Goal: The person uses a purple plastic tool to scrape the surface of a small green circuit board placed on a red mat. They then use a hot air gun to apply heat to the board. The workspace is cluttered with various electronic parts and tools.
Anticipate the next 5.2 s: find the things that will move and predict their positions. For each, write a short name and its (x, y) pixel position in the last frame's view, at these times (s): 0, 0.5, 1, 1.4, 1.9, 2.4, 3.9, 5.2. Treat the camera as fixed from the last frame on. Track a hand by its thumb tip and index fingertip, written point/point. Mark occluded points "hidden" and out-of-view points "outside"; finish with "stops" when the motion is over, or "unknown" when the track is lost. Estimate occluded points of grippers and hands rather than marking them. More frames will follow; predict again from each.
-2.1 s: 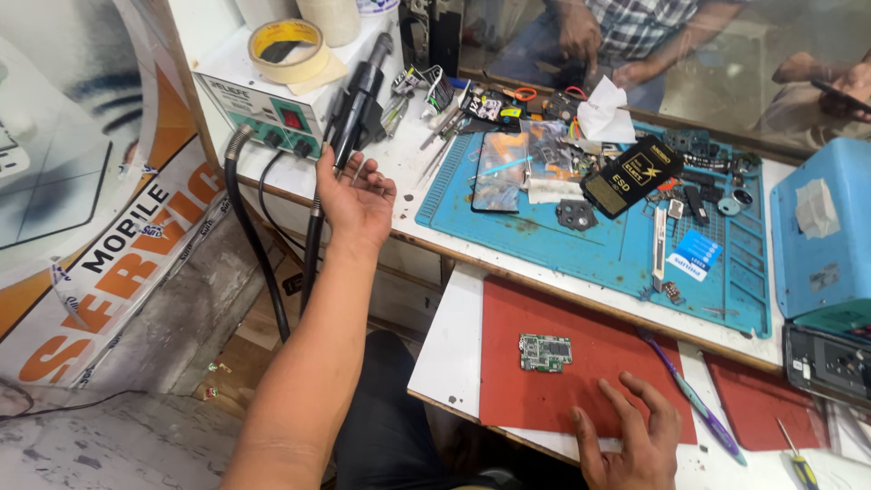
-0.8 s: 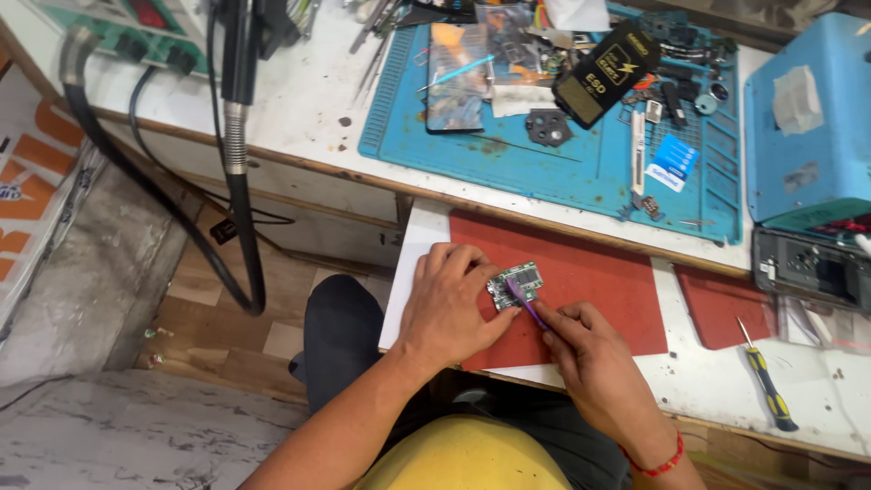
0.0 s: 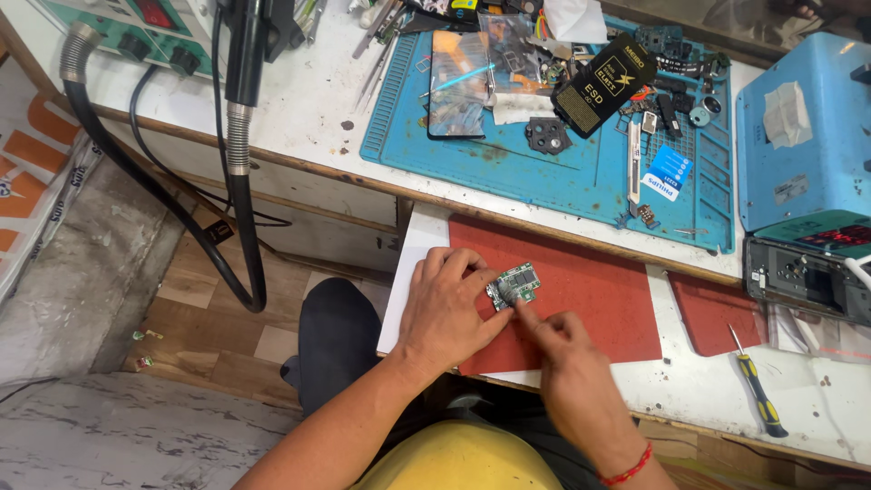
purple toothbrush: (516, 301) (526, 271) (496, 285) (514, 273) (501, 294) (493, 287) (521, 264) (498, 276)
right hand: (551, 350)/(520, 302) (560, 326)/(534, 279) (539, 337)/(505, 288) (555, 334)/(524, 282) (544, 352)/(509, 297) (541, 346)/(499, 287) (554, 317)/(531, 272) (545, 322)/(508, 284)

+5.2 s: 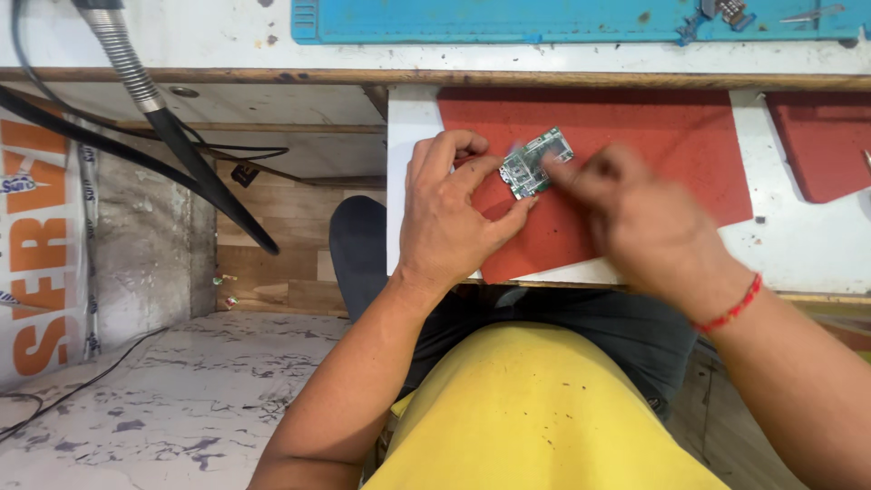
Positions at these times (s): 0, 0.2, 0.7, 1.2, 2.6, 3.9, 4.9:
purple toothbrush: (531, 158) (541, 138) (520, 173) (531, 155) (565, 138) (572, 166) (549, 156)
right hand: (602, 206)/(545, 165) (606, 194)/(555, 152) (579, 226)/(534, 183) (599, 206)/(543, 161) (626, 202)/(580, 140) (629, 221)/(584, 162) (611, 214)/(557, 151)

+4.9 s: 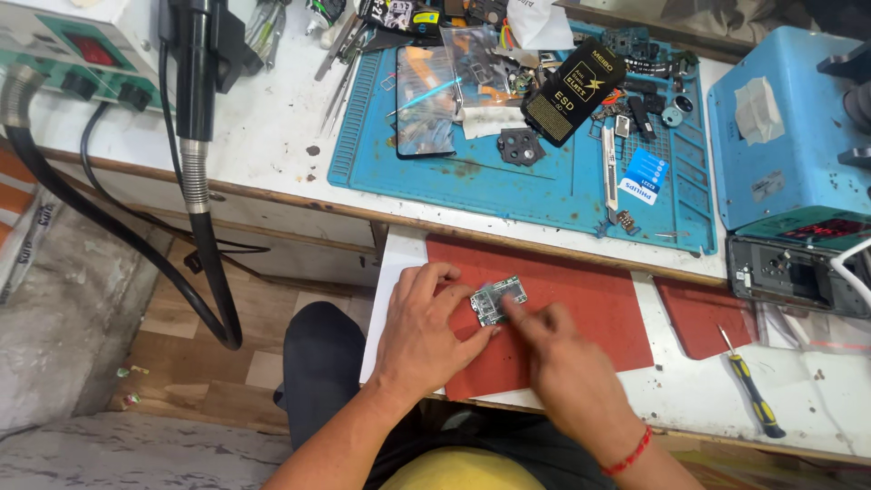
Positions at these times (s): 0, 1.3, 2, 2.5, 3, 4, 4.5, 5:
purple toothbrush: (501, 298) (508, 296) (513, 272) (514, 269) (489, 291) (508, 266) (514, 289) (510, 286)
right hand: (544, 349)/(507, 295) (551, 350)/(517, 290) (549, 323)/(528, 271) (546, 323)/(526, 270) (530, 336)/(498, 284) (546, 314)/(524, 265) (549, 342)/(527, 281) (549, 340)/(519, 281)

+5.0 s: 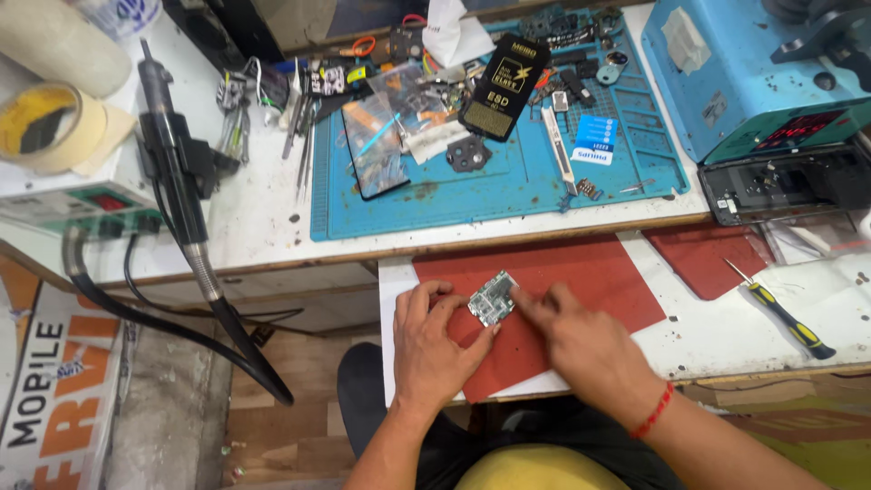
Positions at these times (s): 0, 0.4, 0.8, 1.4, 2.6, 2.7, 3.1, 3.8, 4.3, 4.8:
purple toothbrush: (508, 289) (509, 286) (508, 283) (501, 294) (472, 305) (486, 302) (492, 288) (506, 269) (489, 275) (479, 297)
right hand: (560, 330)/(515, 282) (562, 325)/(517, 273) (558, 323)/(518, 275) (553, 331)/(510, 288) (522, 340)/(485, 300) (533, 339)/(493, 297) (543, 330)/(504, 287) (554, 307)/(520, 265) (537, 314)/(503, 271) (534, 329)/(491, 293)

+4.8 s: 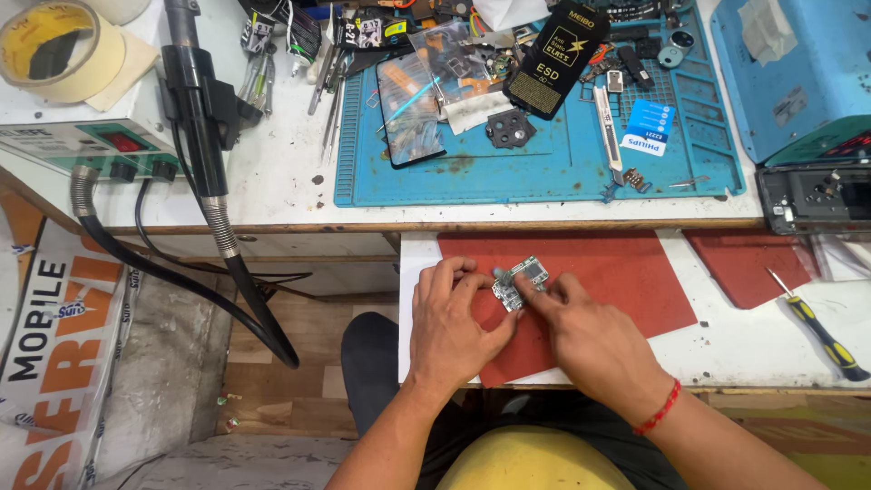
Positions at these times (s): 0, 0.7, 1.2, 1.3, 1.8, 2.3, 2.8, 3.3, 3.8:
purple toothbrush: (508, 278) (514, 280) (523, 287) (531, 265) (533, 257) (499, 277) (516, 278) (522, 290) (514, 288)
right hand: (563, 317)/(521, 274) (572, 323)/(529, 280) (579, 333)/(537, 282) (581, 313)/(545, 265) (585, 305)/(549, 255) (554, 323)/(510, 273) (576, 325)/(527, 273) (578, 342)/(528, 282) (571, 336)/(525, 284)

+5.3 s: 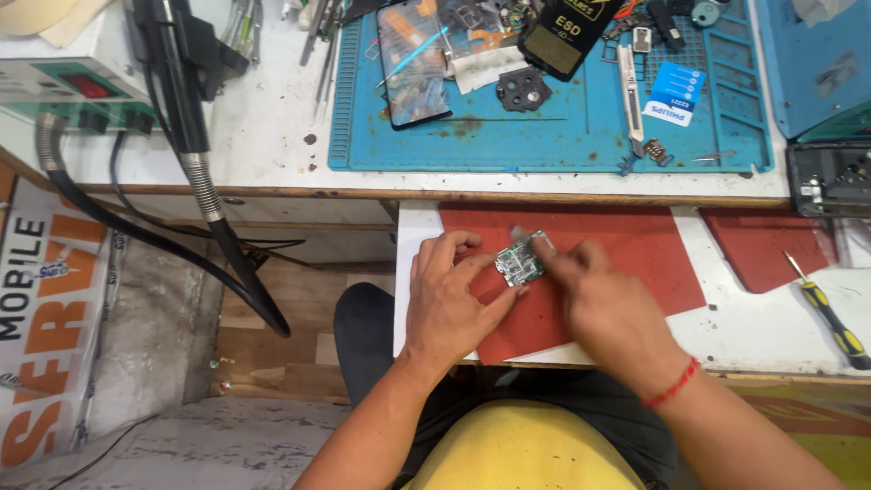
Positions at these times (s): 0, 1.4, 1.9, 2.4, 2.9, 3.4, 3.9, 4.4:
purple toothbrush: (527, 240) (521, 258) (518, 265) (531, 277) (531, 273) (531, 273) (529, 262) (538, 251)
left hand: (516, 293)/(494, 260) (515, 288)/(493, 251) (520, 287)/(494, 244) (514, 291)/(493, 238) (515, 292)/(497, 254) stops
right hand: (579, 289)/(541, 241) (579, 306)/(530, 253) (578, 311)/(528, 264) (584, 322)/(537, 274) (585, 325)/(543, 276) (580, 315)/(539, 275) (580, 306)/(536, 261) (587, 293)/(546, 253)

